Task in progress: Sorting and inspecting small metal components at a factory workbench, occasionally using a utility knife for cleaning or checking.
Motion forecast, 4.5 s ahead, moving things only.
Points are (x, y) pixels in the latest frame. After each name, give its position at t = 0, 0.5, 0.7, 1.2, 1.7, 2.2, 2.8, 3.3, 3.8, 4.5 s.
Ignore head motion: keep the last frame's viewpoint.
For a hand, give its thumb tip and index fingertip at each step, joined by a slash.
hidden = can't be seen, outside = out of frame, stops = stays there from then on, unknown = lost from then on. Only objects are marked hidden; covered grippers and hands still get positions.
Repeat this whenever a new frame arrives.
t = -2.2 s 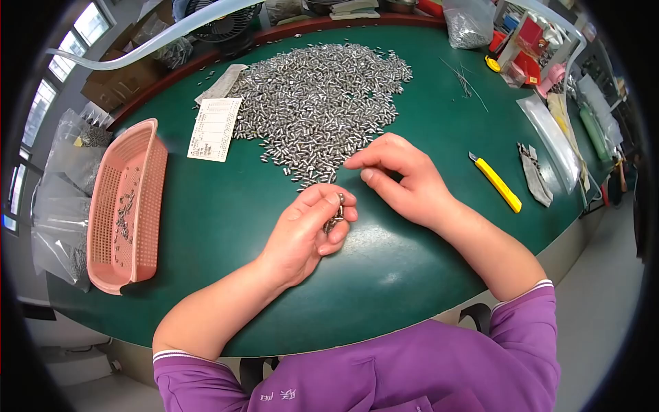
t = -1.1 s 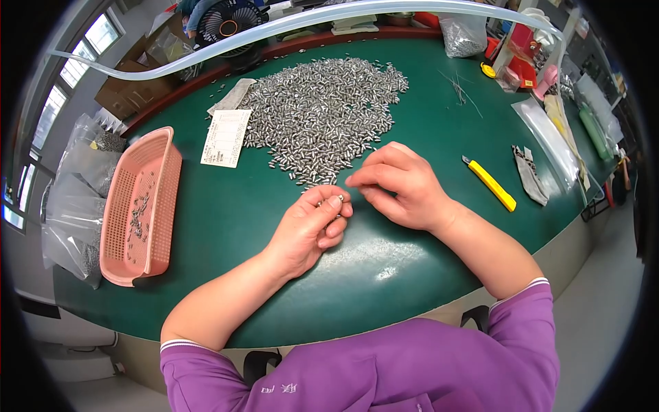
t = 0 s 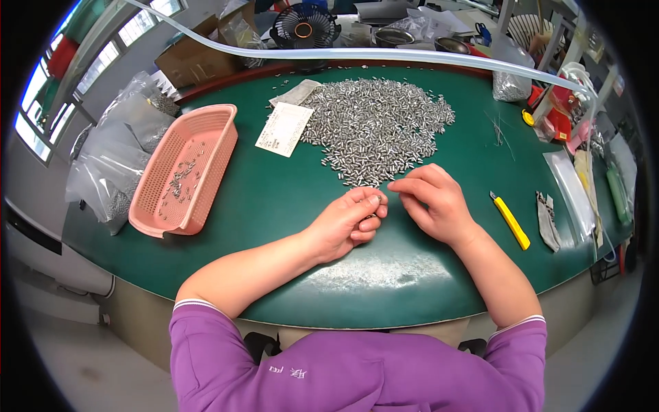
yellow utility knife: (511, 221) (511, 221) (511, 221) (503, 248) (491, 281) (434, 319) (406, 312) (407, 312) (490, 220) hidden
handful of small metal parts: (375, 206) (214, 192) (179, 189) (181, 183) stops
left hand: (376, 195)/(382, 200) (183, 119)/(188, 120) (182, 163)/(179, 166) (331, 239)/(326, 232) (378, 279)/(379, 272) (372, 284)/(373, 279) (371, 287)/(372, 284) (378, 289)/(379, 286) (421, 301)/(419, 298) (432, 296)/(443, 294)
right hand: (406, 197)/(396, 188) (404, 188)/(395, 178) (400, 191)/(391, 183) (479, 183)/(482, 165) (494, 291)/(490, 282) (429, 339)/(438, 307) (410, 337)/(411, 304) (419, 336)/(414, 303) (500, 243)/(496, 211) (324, 82)/(331, 67)

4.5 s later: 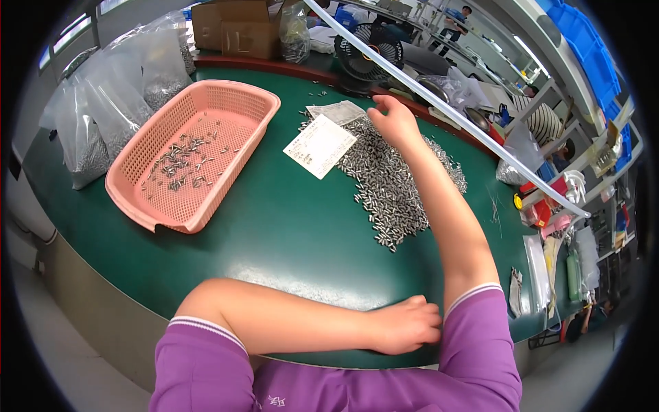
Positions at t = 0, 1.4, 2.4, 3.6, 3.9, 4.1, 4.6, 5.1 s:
creased white paper form: (337, 111) (343, 86) (339, 102) (357, 105) (354, 109) (352, 110) (353, 110) (367, 107)
left hand: (423, 342)/(432, 341) (430, 352)/(458, 340) (417, 352)/(422, 354) stops
right hand: (367, 112)/(376, 99) (374, 86)/(380, 76) (376, 101)/(381, 88) (387, 106)/(394, 94) (382, 110)/(388, 100) (382, 111)/(387, 101) (382, 111)/(387, 101) (393, 113)/(397, 108)

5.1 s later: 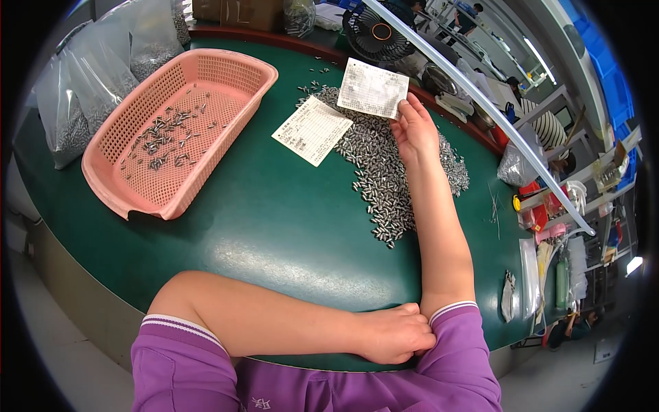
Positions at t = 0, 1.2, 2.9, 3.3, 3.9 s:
creased white paper form: (373, 89) (362, 105) stops
flat cream paper form: (312, 130) (312, 130) (295, 143) (295, 140) (301, 124)
right hand: (401, 98)/(405, 93) (331, 151)/(321, 143) (316, 155)/(330, 117) (319, 153)/(332, 114) (330, 135)/(335, 133)

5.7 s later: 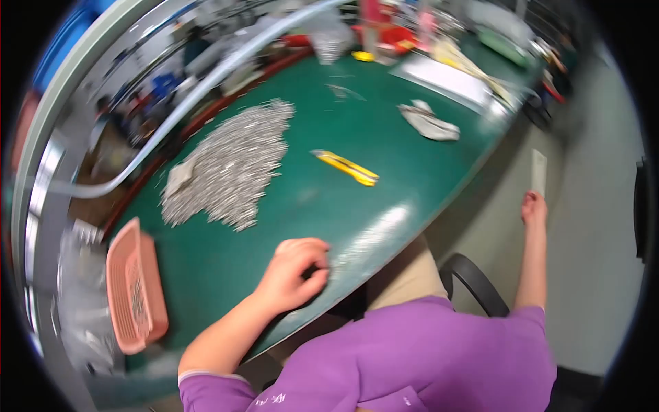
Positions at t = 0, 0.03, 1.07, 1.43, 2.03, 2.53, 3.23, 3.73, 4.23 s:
creased white paper form: (180, 176) (180, 176) (180, 176) (180, 176) (180, 176) (174, 182) (187, 200) stops
left hand: (330, 271)/(327, 266) (324, 271)/(321, 266) (304, 275)/(310, 273) (312, 269)/(315, 265) (323, 267)/(321, 261) (335, 260)/(333, 253) (332, 259)/(329, 252) (328, 252)/(323, 244) (322, 248)/(315, 243)
right hand: (527, 183)/(523, 180) (527, 195)/(524, 192) (459, 205)/(458, 210) (510, 180)/(509, 181) (325, 175)/(309, 167) (206, 195)/(192, 187) (232, 188)/(222, 181) (282, 196)/(266, 188) (286, 176)/(275, 171)

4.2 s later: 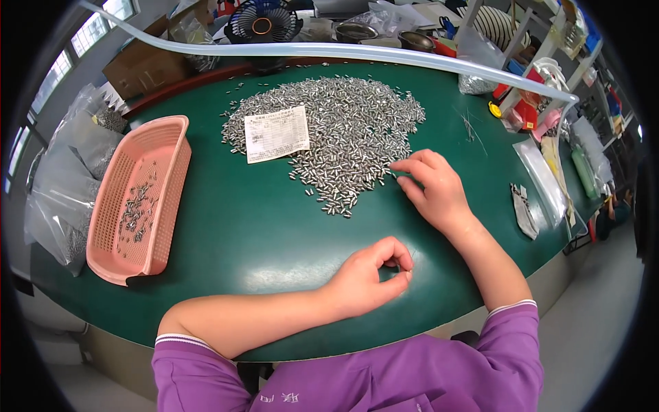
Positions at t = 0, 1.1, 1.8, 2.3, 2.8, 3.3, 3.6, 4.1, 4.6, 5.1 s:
left hand: (408, 278)/(405, 269) (371, 213)/(373, 198) (371, 208)/(378, 209) (367, 203)/(377, 210) (364, 208)/(369, 201) (373, 207)/(378, 205) (370, 206)/(380, 206) (362, 207)/(373, 201) (371, 206)/(375, 205) (365, 205)/(376, 205)
right hand: (405, 180)/(400, 168) (399, 188)/(396, 181) (395, 198)/(391, 189) (398, 190)/(391, 180) (392, 197)/(393, 189) (384, 206)/(383, 198) (394, 193)/(386, 180) (387, 198)/(387, 188) (385, 198)/(378, 185) (388, 197)/(387, 188)

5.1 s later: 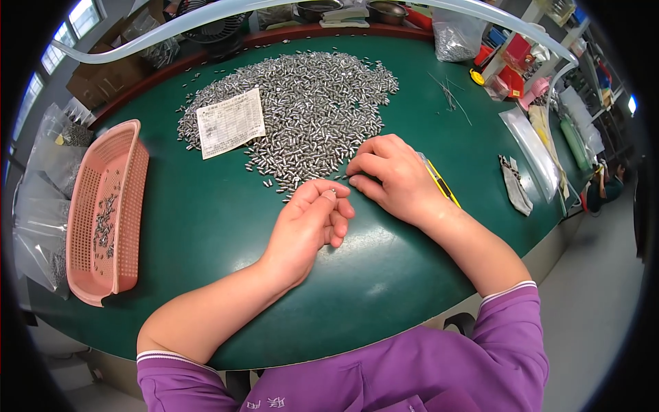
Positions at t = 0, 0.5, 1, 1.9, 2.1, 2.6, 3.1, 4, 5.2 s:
small bunch of metal parts: (333, 193) (337, 193) (341, 193) (332, 198) (333, 197) (336, 193) (331, 197) (327, 205) (336, 195)
left hand: (333, 192)/(345, 191) (321, 192)/(325, 185) (338, 190)/(347, 194) (328, 189)/(344, 191) (335, 189)/(347, 191) (331, 188)/(345, 191) (331, 190)/(344, 186) (320, 185)/(342, 187) (332, 189)/(345, 195)
right hand: (361, 179)/(357, 169) (354, 196)/(349, 185) (351, 194)/(344, 184) (353, 185)/(350, 177) (350, 192)/(345, 184) (370, 168)/(358, 153) (353, 184)/(352, 177) (367, 172)/(360, 162) (364, 177)/(360, 169)

